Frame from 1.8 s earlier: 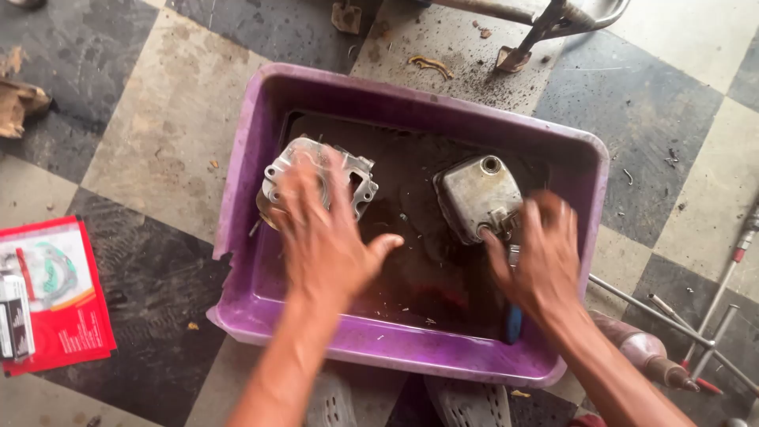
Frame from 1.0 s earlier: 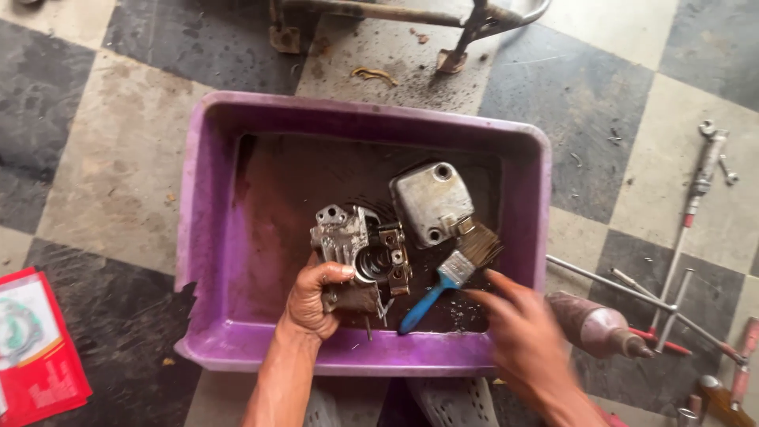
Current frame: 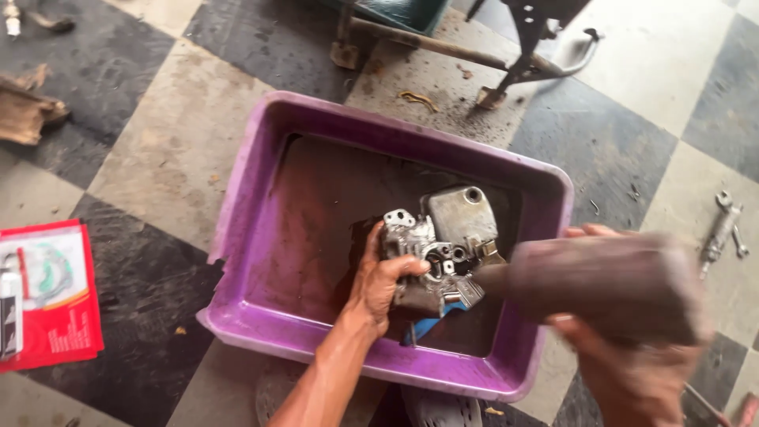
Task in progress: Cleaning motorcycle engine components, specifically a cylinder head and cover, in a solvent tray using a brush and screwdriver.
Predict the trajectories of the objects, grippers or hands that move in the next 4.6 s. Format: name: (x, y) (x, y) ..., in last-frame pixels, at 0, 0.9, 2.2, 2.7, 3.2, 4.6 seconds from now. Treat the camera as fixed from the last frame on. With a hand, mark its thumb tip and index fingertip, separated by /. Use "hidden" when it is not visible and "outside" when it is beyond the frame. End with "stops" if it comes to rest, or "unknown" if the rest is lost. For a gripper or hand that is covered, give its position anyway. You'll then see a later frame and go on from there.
finned metal cylinder head: (421, 267) (395, 266) (372, 266) (374, 273) (367, 289) (381, 299)
pinkish squeeze bottle with nozzle: (599, 285) (600, 283) (622, 301) (637, 317) (665, 304) (612, 277)
left hand: (423, 268)/(406, 223) (327, 233)/(411, 229) (362, 267)/(403, 255) (353, 256)/(426, 249) (337, 254)/(431, 235) (333, 241)/(402, 257)
right hand: (577, 317)/(613, 251) (565, 316)/(573, 261) (547, 341)/(576, 286) (549, 347)/(640, 248) (570, 350)/(643, 246) (655, 268)/(620, 269)

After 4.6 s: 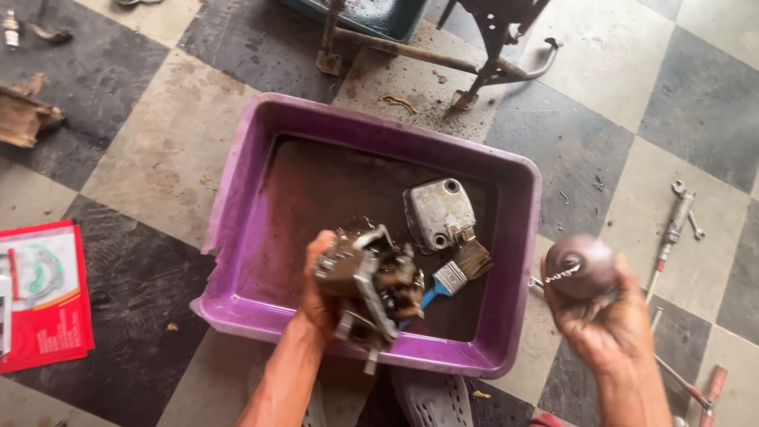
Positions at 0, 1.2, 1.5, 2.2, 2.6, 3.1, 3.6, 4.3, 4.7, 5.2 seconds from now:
finned metal cylinder head: (370, 285) (408, 257) (393, 255) (353, 272) (335, 268) (321, 256) (327, 251) (326, 255) (338, 274) (356, 226)
pinkish squeeze bottle with nozzle: (581, 268) (563, 345) stops
red cloth rag: (547, 421) outside (625, 337) stops
green-handled screwdriver: hidden outside outside outside (512, 324) (404, 326) (390, 312) (393, 304) (426, 307) (466, 312)
left hand: (324, 233)/(389, 248) (380, 241)/(439, 237) (359, 250)/(412, 244) (312, 273)/(360, 258) (285, 267)/(341, 255) (281, 248)/(308, 243) (299, 239)/(330, 232) (286, 244)/(325, 235) (307, 256)/(348, 261) (379, 208)/(300, 277)
right hand: (616, 255)/(587, 259) outside outside outside (535, 345)/(556, 327) (452, 341)/(482, 322) (419, 323)/(448, 316) (398, 301)/(420, 296) (447, 306)/(463, 298) (470, 311)/(484, 311)

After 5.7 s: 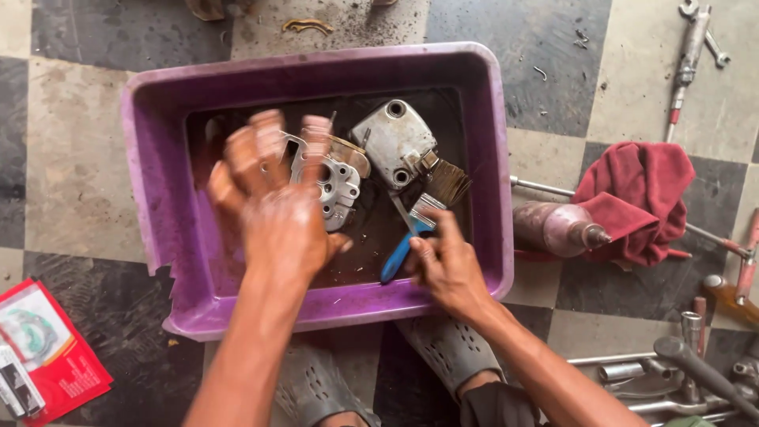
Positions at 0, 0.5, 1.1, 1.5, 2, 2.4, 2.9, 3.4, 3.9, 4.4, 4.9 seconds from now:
finned metal cylinder head: (323, 180) (321, 206) (330, 205) (326, 198) (325, 197) (316, 183) (313, 176) (309, 176) (299, 171) (295, 178) (294, 178)
green-handled screwdriver: (419, 228) (419, 223) (432, 216) (435, 220) (429, 200) (446, 231) (421, 169) (454, 169) (434, 195) (396, 163) (400, 172)
left hand: (362, 227)/(297, 112) (348, 263)/(348, 173) (357, 266)/(347, 172) (359, 255)/(323, 160) (358, 257)/(323, 162) (358, 223)/(301, 135) (351, 233)/(304, 144) (347, 233)/(300, 148) (342, 231)/(292, 146) (337, 233)/(288, 148) (335, 235)/(281, 147)
right hand: (411, 241)/(418, 218) (412, 225)/(396, 217) (413, 229)/(383, 216) (422, 230)/(395, 217) (399, 208)/(373, 207) (434, 251)/(409, 244) (387, 181)/(359, 183) (420, 195)/(388, 190) (417, 232)/(394, 223) (366, 187)/(339, 185) (390, 174)/(354, 184)

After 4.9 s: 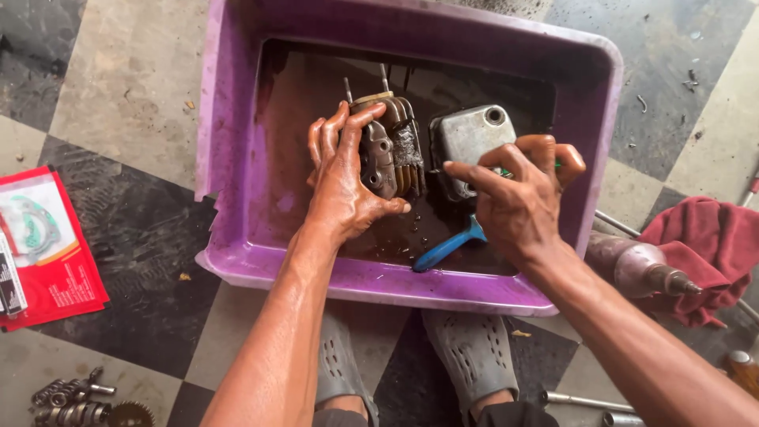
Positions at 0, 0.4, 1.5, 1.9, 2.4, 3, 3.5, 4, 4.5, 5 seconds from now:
finned metal cylinder head: (384, 149) (385, 151) (386, 160) (385, 159) (384, 161) (390, 158) (388, 161) (388, 161) (401, 173) (401, 173)
green-handled screwdriver: (504, 171) (480, 174) (495, 174) (494, 172) (492, 163) (513, 200) (508, 148) (479, 165) (482, 191) (479, 189)
left hand: (409, 221)/(381, 112) (410, 218)/(379, 113) (410, 229)/(384, 124) (403, 234)/(382, 127) (401, 235)/(383, 129) (400, 232)/(383, 127) (400, 236)/(385, 126) (400, 233)/(383, 124) (398, 246)/(403, 137) (397, 244)/(405, 137)
right hand: (490, 170)/(449, 172) (454, 176)/(435, 175) (457, 186)/(428, 186) (447, 201)/(430, 193) (466, 188)/(425, 189) (483, 202)/(441, 210) (482, 140)/(465, 142) (475, 164)/(441, 166) (459, 191)/(434, 189) (442, 200)/(430, 191)

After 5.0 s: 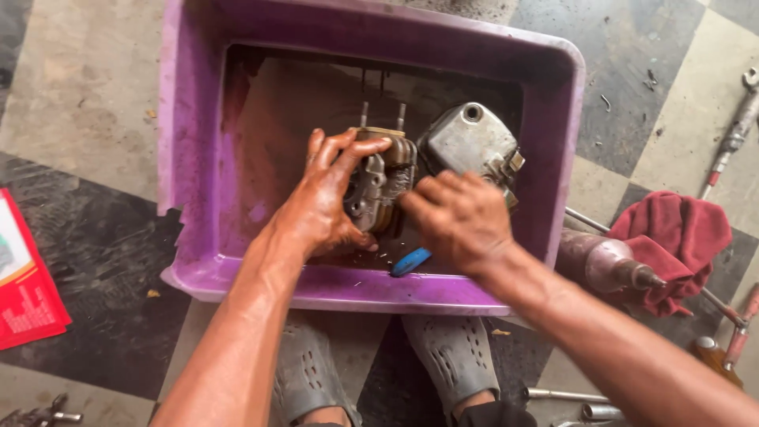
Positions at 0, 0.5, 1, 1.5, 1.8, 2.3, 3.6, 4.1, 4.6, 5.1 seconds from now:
green-handled screwdriver: (457, 197) (452, 185) (451, 179) (455, 179) (468, 220) (464, 178) (473, 191) (474, 205) (491, 218) (484, 195)
right hand: (420, 207)/(408, 198) (418, 181)/(418, 189) (421, 169)/(417, 178) (430, 167)/(428, 178) (453, 208)/(447, 217) (446, 173)/(429, 171) (445, 178)/(433, 182) (438, 194)/(427, 197) (463, 211)/(454, 200) (452, 192)/(433, 195)

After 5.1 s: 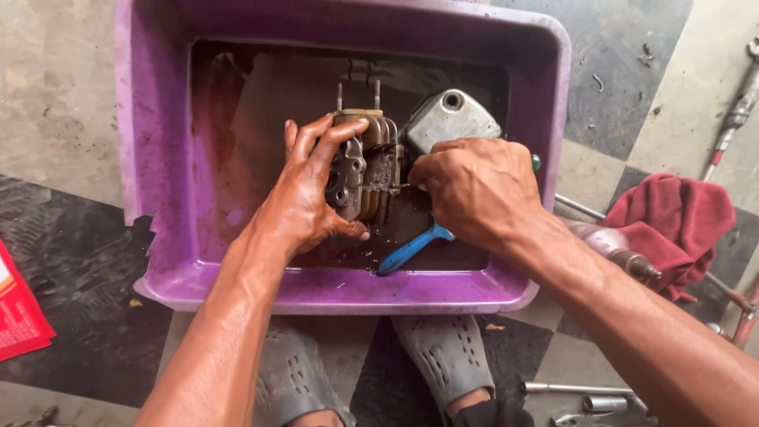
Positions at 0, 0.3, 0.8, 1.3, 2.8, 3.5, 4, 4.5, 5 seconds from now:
finned metal cylinder head: (361, 168) (362, 165) (358, 161) (359, 167) (374, 185) (392, 187) (390, 193) (397, 192) (399, 188)
green-handled screwdriver: (468, 173) (465, 172) (442, 175) (439, 174) (492, 211) (482, 255) (502, 243) (484, 253) (502, 237)
left hand: (366, 242)/(365, 122) (366, 243)/(368, 122) (368, 237)/(359, 119) (364, 243)/(361, 125) (382, 236)/(407, 182) (385, 234)/(429, 198) (402, 238)/(427, 196) (395, 225)/(432, 199) (422, 220)/(437, 193)
right hand: (434, 173)/(416, 177) (430, 172)/(415, 175) (414, 169)/(407, 170) (404, 179)/(383, 179) (454, 199)/(445, 204) (452, 250)/(440, 238) (478, 229)/(466, 222) (461, 240)/(448, 235) (481, 228)/(471, 221)

